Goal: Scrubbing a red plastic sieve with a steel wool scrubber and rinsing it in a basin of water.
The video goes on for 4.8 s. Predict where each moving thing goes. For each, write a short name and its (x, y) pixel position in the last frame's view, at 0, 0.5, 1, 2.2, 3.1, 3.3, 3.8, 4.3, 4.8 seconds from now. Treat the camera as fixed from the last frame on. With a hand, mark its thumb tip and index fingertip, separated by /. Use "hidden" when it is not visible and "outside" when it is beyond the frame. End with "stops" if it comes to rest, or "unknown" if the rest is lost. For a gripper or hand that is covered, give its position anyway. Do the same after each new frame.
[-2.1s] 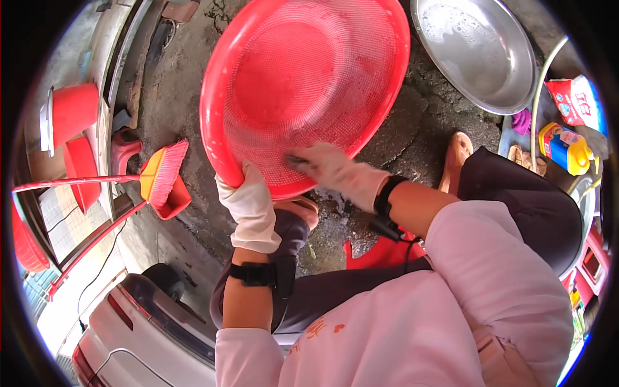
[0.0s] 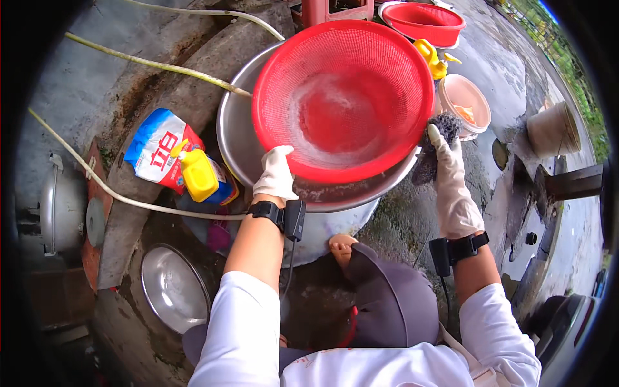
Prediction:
red plastic sieve: (342, 104) (332, 115) (289, 126) (290, 113) (299, 120) (313, 113) (317, 60) (304, 19) (190, 79)
steel wool scrubber: (441, 134) (421, 59) (384, 143) (381, 146) (374, 147) (379, 147) (375, 146) (375, 147) (336, 135)
left hand: (289, 146)/(290, 147) (298, 170)/(298, 172) (234, 184)/(234, 166) (226, 111)/(222, 109) (245, 146)/(236, 141) (251, 124)/(250, 118) (247, 56)/(255, 55) (187, 34)/(190, 37) (103, 145)/(95, 134)
right hand: (431, 125)/(429, 121) (399, 71)/(409, 65) (368, 151)/(389, 133) (366, 153)/(393, 142) (363, 155)/(385, 142) (368, 153)/(387, 143) (364, 151)/(382, 146) (364, 154)/(381, 145) (339, 159)/(335, 128)

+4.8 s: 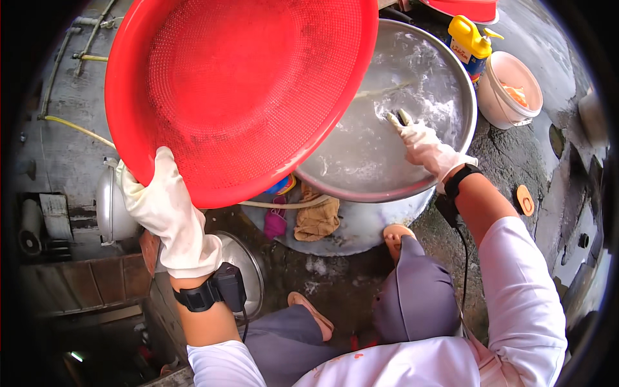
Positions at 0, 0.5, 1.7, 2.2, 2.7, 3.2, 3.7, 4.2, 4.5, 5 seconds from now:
red plastic sieve: (240, 77) (242, 110) (245, 270) (282, 277) (285, 259) (275, 280) (184, 314) (198, 291) (209, 283) (213, 282)
steel wool scrubber: (401, 119) (413, 141) (384, 110) (318, 247) (330, 249) (339, 251) (305, 268) (250, 267) (249, 258) (246, 262)
left hand: (164, 142)/(154, 134) (186, 172)/(172, 162) (221, 321)/(211, 313) (263, 309)/(260, 310) (263, 311)/(262, 312) (247, 305)/(248, 305) (175, 344)/(169, 338) (185, 310)/(180, 303) (182, 307)/(179, 300) (204, 315)/(199, 312)
right hand: (405, 145)/(400, 113) (418, 149)/(410, 144) (372, 126)/(355, 104) (322, 251)/(309, 242) (311, 274)/(307, 264) (332, 256)/(334, 247) (300, 273)/(302, 261) (250, 275)/(247, 263) (252, 265)/(244, 254) (248, 265)/(242, 256)

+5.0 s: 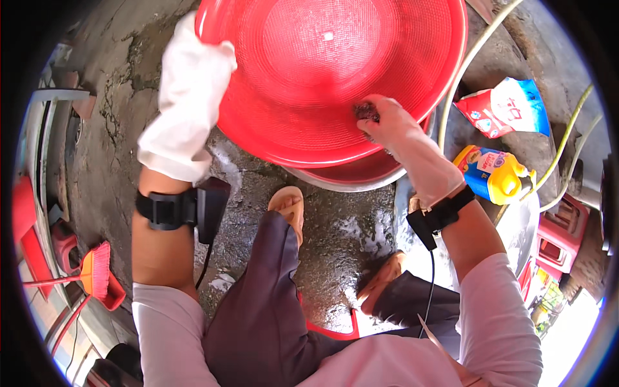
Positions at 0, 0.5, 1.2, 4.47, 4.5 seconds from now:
red plastic sieve: (329, 53) (347, 34) (412, 17) (348, 26) (350, 25)
steel wool scrubber: (367, 114) (367, 113) (395, 123) (354, 131) (353, 134)
left hand: (233, 44)/(229, 25) (153, 114)/(165, 77) outside (223, 48)/(250, 6) (218, 61)/(244, 18)
right hand: (366, 122)/(372, 102) (377, 123)/(381, 101) (402, 135)/(409, 117) (371, 142)/(368, 131) (367, 145)/(362, 131)

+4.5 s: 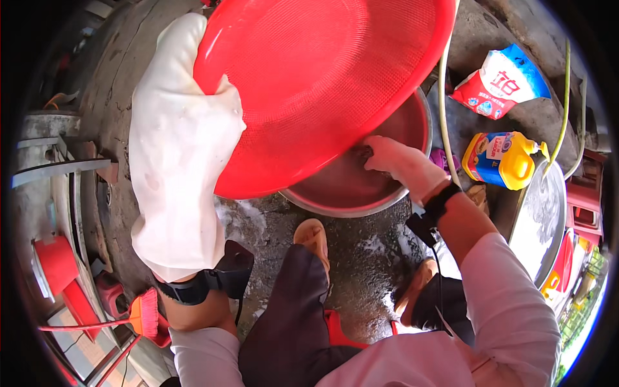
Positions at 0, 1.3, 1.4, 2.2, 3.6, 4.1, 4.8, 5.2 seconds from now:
red plastic sieve: (309, 70) (328, 66) (329, 66) (326, 71) (327, 76) (332, 74) (332, 63) (343, 57)
steel wool scrubber: (364, 154) (345, 116) (347, 116) (329, 129) (334, 134) (341, 126) (344, 124) (376, 158)
left hand: (210, 137)/(216, 96) (247, 66)/(231, 53) (249, 80)/(234, 72) (265, 148)/(251, 135) (272, 145)/(260, 139) (273, 144)/(263, 142) (268, 135)/(258, 134) (263, 132)/(254, 125)
right hand: (378, 162)/(372, 149) (351, 124)/(347, 106) (351, 125)/(348, 106) (333, 129)/(332, 123) (348, 129)/(343, 120) (347, 132)/(344, 130) (348, 137)/(348, 124) (388, 160)/(382, 144)

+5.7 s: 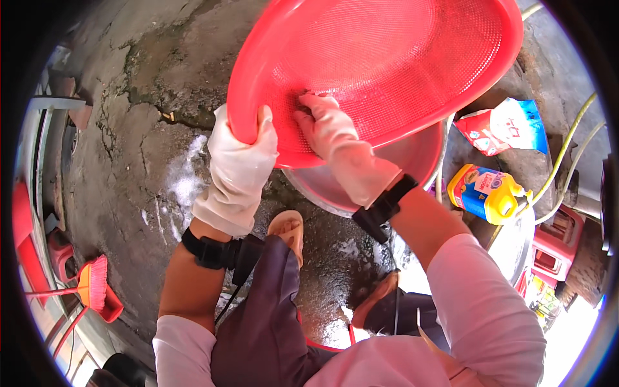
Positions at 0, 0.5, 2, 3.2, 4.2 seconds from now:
red plastic sieve: (369, 56) (390, 52) (382, 58) (385, 68) (406, 68)
steel wool scrubber: (305, 104) (355, 92) (368, 106) (361, 125) (388, 124)
left hand: (286, 103)/(274, 97) (284, 107)/(273, 98) (283, 104)/(267, 98) (325, 151)/(319, 146) (328, 145)/(315, 139)
right hand: (327, 104)/(328, 93) (345, 100)/(348, 90) (362, 108)/(367, 106) (357, 129)/(358, 119) (370, 133)/(372, 127)

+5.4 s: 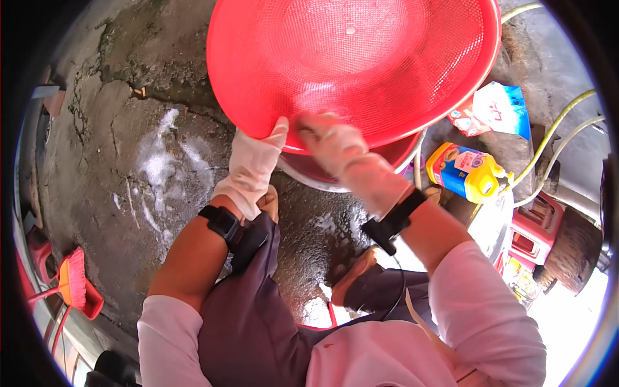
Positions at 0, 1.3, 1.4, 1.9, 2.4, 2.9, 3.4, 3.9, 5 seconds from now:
red plastic sieve: (352, 46) (335, 49) (387, 37) (349, 50) (346, 53) (348, 43) (354, 46) (339, 41) (344, 40)
steel wool scrubber: (306, 127) (316, 113) (402, 80) (343, 91) (292, 98) (381, 65) (357, 84) (332, 90) (301, 87)
left hand: (282, 120)/(275, 116) (270, 133)/(266, 121) (292, 123)/(294, 111) (279, 130)/(274, 117) (278, 124)/(266, 117) (255, 107)/(250, 99) (266, 95)/(251, 87) (246, 87)/(236, 82) (261, 94)/(244, 80)
right hand: (309, 130)/(311, 121) (330, 108)/(334, 103) (382, 90)/(384, 90) (338, 95)/(342, 94) (305, 101)/(313, 96) (376, 69)/(383, 62) (348, 84)/(355, 82) (336, 91)/(342, 81) (321, 88)/(320, 78)

